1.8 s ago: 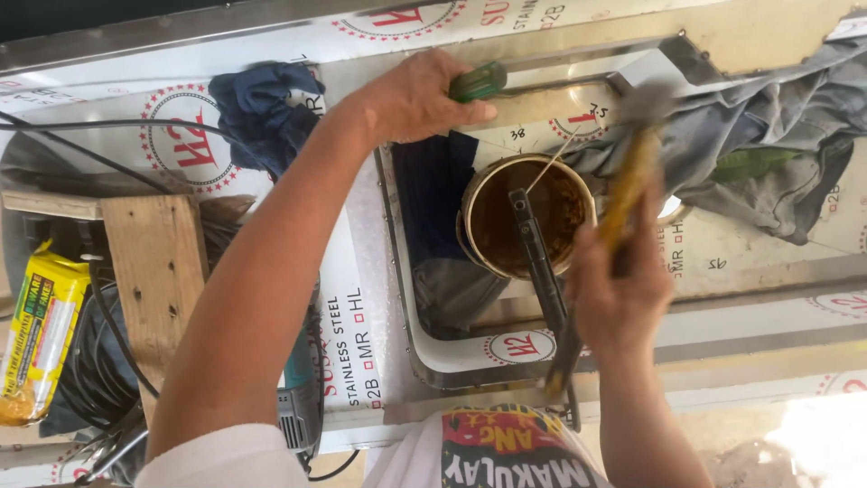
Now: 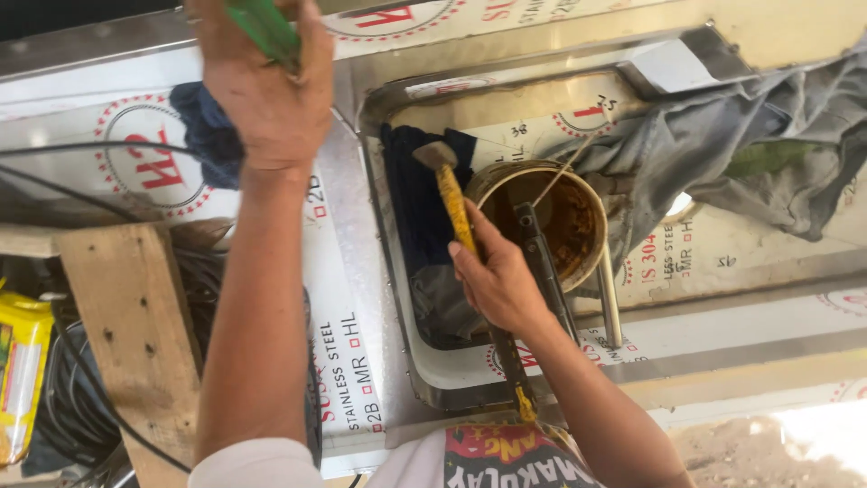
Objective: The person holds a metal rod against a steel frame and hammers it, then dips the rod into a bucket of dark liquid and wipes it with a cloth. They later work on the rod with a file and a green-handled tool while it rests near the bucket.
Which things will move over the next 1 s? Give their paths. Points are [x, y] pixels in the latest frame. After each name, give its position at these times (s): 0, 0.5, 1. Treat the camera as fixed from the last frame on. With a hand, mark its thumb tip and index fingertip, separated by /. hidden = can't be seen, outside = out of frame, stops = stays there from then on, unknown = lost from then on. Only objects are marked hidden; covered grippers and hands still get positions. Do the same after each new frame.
yellow-handled hammer: [471, 258] [462, 248] [433, 210]
right hand: [453, 247]/[461, 197] [444, 234]/[448, 189] [409, 197]/[416, 167]

